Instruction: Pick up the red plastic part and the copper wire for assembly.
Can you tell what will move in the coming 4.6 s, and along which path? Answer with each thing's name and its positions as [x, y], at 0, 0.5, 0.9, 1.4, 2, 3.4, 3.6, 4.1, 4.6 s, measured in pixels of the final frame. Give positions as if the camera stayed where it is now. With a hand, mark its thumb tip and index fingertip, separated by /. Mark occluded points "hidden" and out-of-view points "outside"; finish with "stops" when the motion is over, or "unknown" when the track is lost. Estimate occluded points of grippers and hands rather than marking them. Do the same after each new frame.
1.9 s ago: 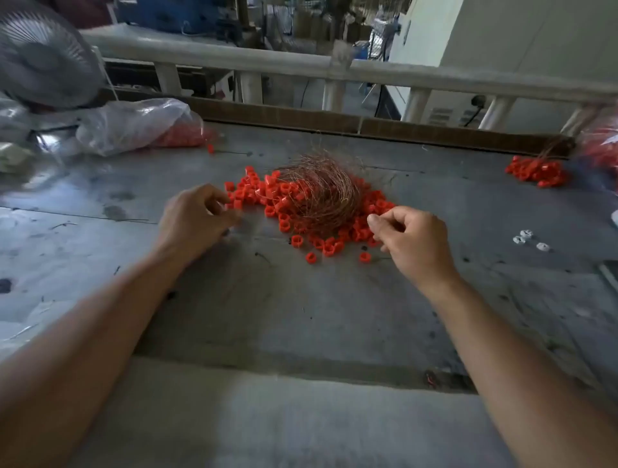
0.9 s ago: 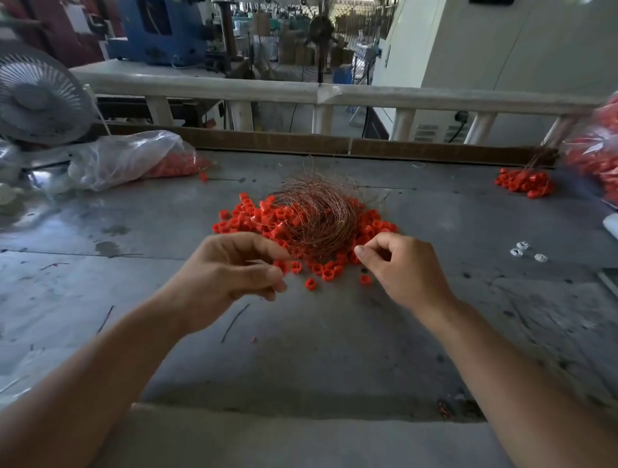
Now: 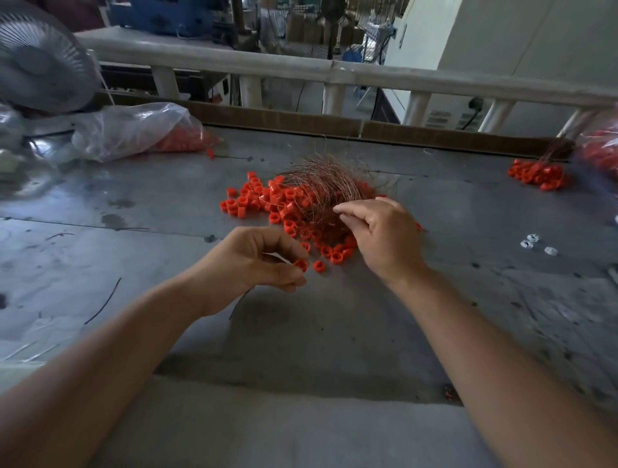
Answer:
red plastic cap: [300, 265] [300, 264] [298, 254] [306, 255] [309, 255] [320, 252] stops
left hand: [300, 279]/[305, 264] [299, 277]/[312, 262] [301, 272]/[314, 248] [308, 276]/[324, 248] [318, 282]/[324, 253] [311, 260]/[329, 237] [310, 261]/[326, 240] [307, 265]/[329, 242] [307, 261]/[332, 234]
right hand: [341, 215]/[336, 208] [350, 202]/[345, 198] [338, 215]/[326, 204] [323, 256]/[320, 258] [324, 250]/[323, 258] [336, 250]/[337, 260] [336, 249]/[337, 260] [329, 253]/[338, 263] [330, 251]/[336, 262]

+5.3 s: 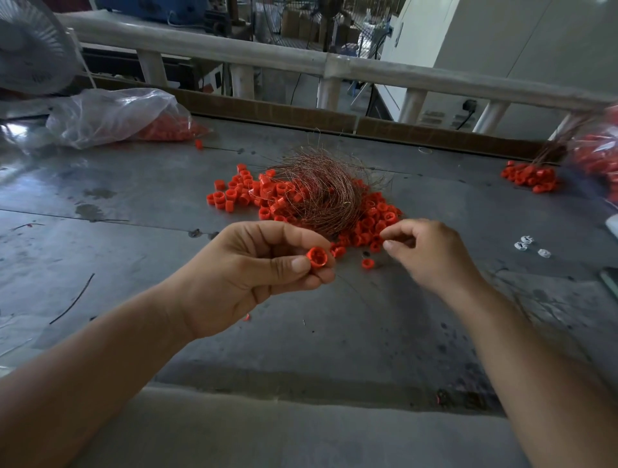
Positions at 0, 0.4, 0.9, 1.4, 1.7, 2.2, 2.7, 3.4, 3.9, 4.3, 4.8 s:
red plastic cap: [317, 257] [317, 258] [316, 258] [312, 255] [311, 255] [315, 259] [321, 264] [325, 282] [324, 285] [301, 261] [284, 307]
thin copper wire: [355, 294] [361, 299] [360, 302] [358, 310] [352, 308] [350, 308] [323, 321] [253, 366] [238, 384] [248, 287] [306, 312]
small red plastic plug: hidden hidden [352, 243] [323, 253] [317, 255] [319, 259] [324, 264] [327, 281] [325, 284] hidden hidden
left hand: [305, 272]/[329, 250] [306, 272]/[329, 252] [306, 271]/[332, 251] [307, 271]/[327, 252] [307, 271]/[325, 253] [311, 274]/[327, 255] [312, 275]/[337, 263] [340, 308]/[342, 235] [332, 298]/[343, 224] [306, 263]/[324, 212] [272, 328]/[277, 314]
right hand: [383, 240]/[376, 232] [378, 231]/[376, 238] [349, 241]/[340, 233] [312, 263]/[312, 236] [308, 263]/[308, 233] [312, 266]/[310, 242] [311, 272]/[315, 251] [316, 288]/[309, 281] [311, 294]/[312, 292] [313, 279]/[302, 261] [317, 307]/[325, 320]

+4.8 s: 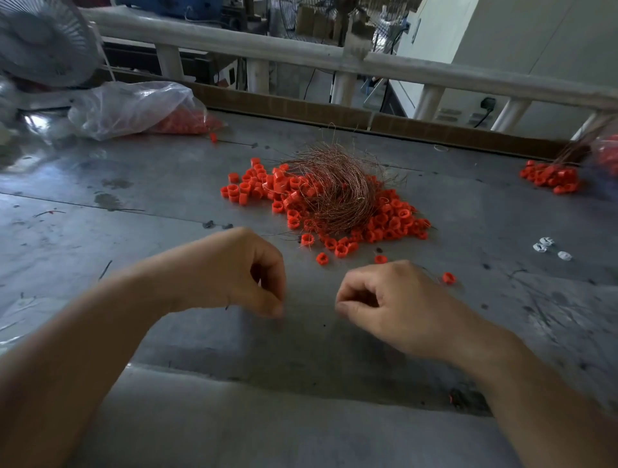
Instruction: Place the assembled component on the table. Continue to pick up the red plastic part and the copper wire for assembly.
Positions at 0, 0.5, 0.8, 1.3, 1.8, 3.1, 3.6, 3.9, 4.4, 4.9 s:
red plastic cap: [296, 300] [281, 339] stops
thin copper wire: [315, 304] [370, 333] stops
red plastic cap: hidden hidden hidden hidden [300, 244] [299, 226] [313, 233] [323, 238] stops
left hand: [283, 320]/[289, 307] [237, 209]/[233, 168] [237, 207]/[252, 172] [265, 205]/[279, 193] [305, 261]/[323, 237] [304, 216]/[315, 221] [321, 248]/[330, 252] [326, 263]/[343, 227] [329, 265]/[342, 226] [330, 262]/[336, 234]
right hand: [329, 301]/[337, 315] [330, 293]/[341, 301] [336, 287]/[344, 295] [344, 275]/[353, 287] [357, 259]/[359, 264] [363, 221]/[350, 216] [340, 244]/[335, 232] [348, 235]/[347, 237] stops

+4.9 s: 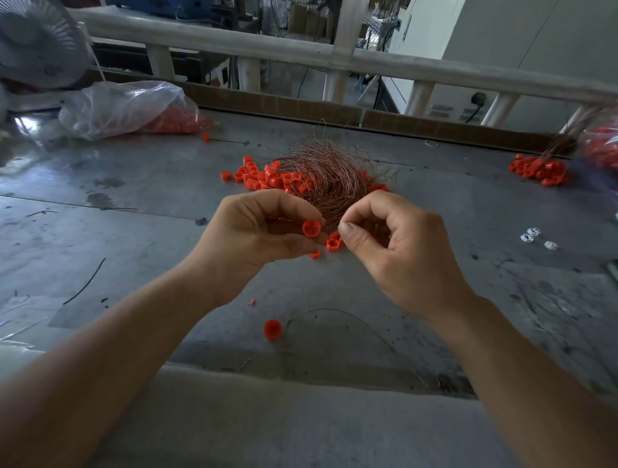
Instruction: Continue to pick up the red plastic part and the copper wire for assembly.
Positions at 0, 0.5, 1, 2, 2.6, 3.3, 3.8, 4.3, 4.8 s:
red plastic cap: [311, 228] [315, 227] [324, 223] [320, 225] [321, 227] [322, 234] [322, 235] [321, 235] [323, 240]
thin copper wire: [332, 228] [328, 230] [338, 228] [341, 240] [375, 276] [368, 287] [361, 286] [355, 286] [344, 289]
left hand: [318, 253]/[324, 225] [319, 252]/[326, 225] [311, 241]/[333, 211] [310, 240]/[332, 218] [312, 242]/[335, 220] [315, 247]/[329, 227] [319, 247]/[336, 229] [318, 248]/[329, 230] [319, 252]/[334, 238]
right hand: [336, 222]/[337, 230] [328, 229]/[328, 234] [338, 223]/[340, 229] [327, 243]/[339, 251] [412, 249]/[414, 238] [335, 245]/[326, 218] [329, 243]/[326, 218] [319, 245]/[318, 217] [317, 249]/[319, 229]

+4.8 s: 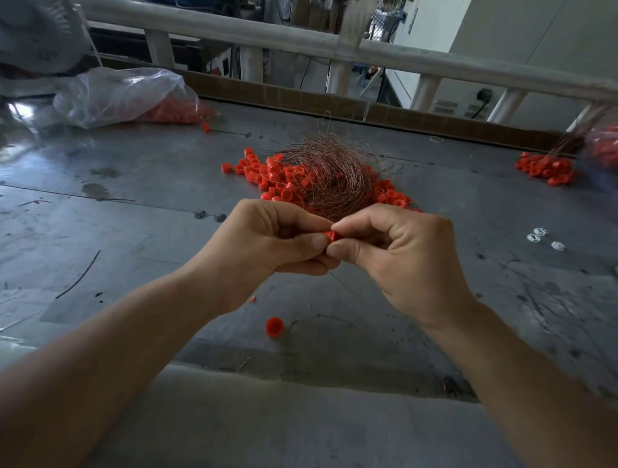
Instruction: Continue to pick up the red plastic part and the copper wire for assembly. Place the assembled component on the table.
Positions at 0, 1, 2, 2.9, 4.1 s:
red plastic cap: [329, 236] [337, 248] [325, 241] [279, 308] [279, 308]
thin copper wire: [350, 288] [359, 285] [312, 270] hidden hidden
small red plastic plug: [333, 236] [339, 247] hidden hidden hidden
red plastic cap: hidden hidden hidden [246, 232] [300, 239]
left hand: [324, 249]/[340, 235] [363, 272]/[352, 199] [327, 231]/[342, 195] [246, 206]/[247, 193] [307, 248]/[321, 235]
right hand: [322, 245]/[324, 224] [319, 251]/[318, 243] [305, 269]/[311, 228] [306, 293]/[308, 297] [347, 231]/[341, 218]

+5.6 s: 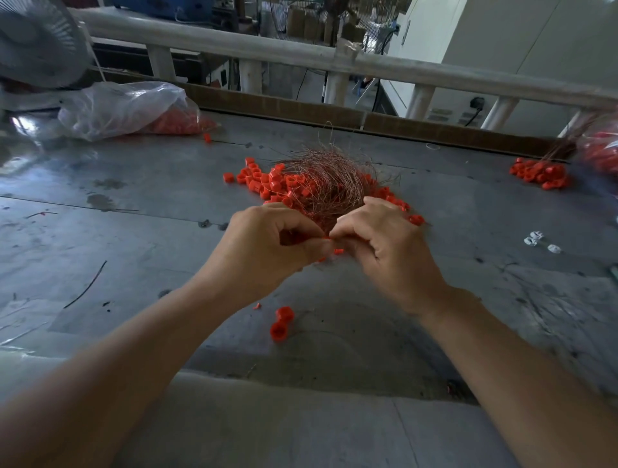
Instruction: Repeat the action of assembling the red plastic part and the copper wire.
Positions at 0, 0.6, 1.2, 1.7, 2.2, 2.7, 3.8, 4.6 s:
red plastic cap: hidden hidden hidden hidden hidden [306, 231] [328, 233] [331, 230]
thin copper wire: hidden hidden [348, 234] [350, 229] [344, 241] [355, 212] [349, 231] [348, 234]
left hand: [343, 247]/[334, 243] [343, 262]/[342, 269] [336, 248]/[326, 261] [285, 228]/[279, 238] [322, 253]/[321, 262] [315, 251]/[338, 218] [324, 258]/[353, 209] [320, 246]/[344, 222]
right hand: [336, 232]/[335, 232] [345, 224]/[337, 220] [366, 205]/[360, 202] [408, 220]/[411, 225] [362, 229]/[352, 193] [372, 207]/[367, 192] [351, 229]/[349, 231] [351, 231]/[350, 234]

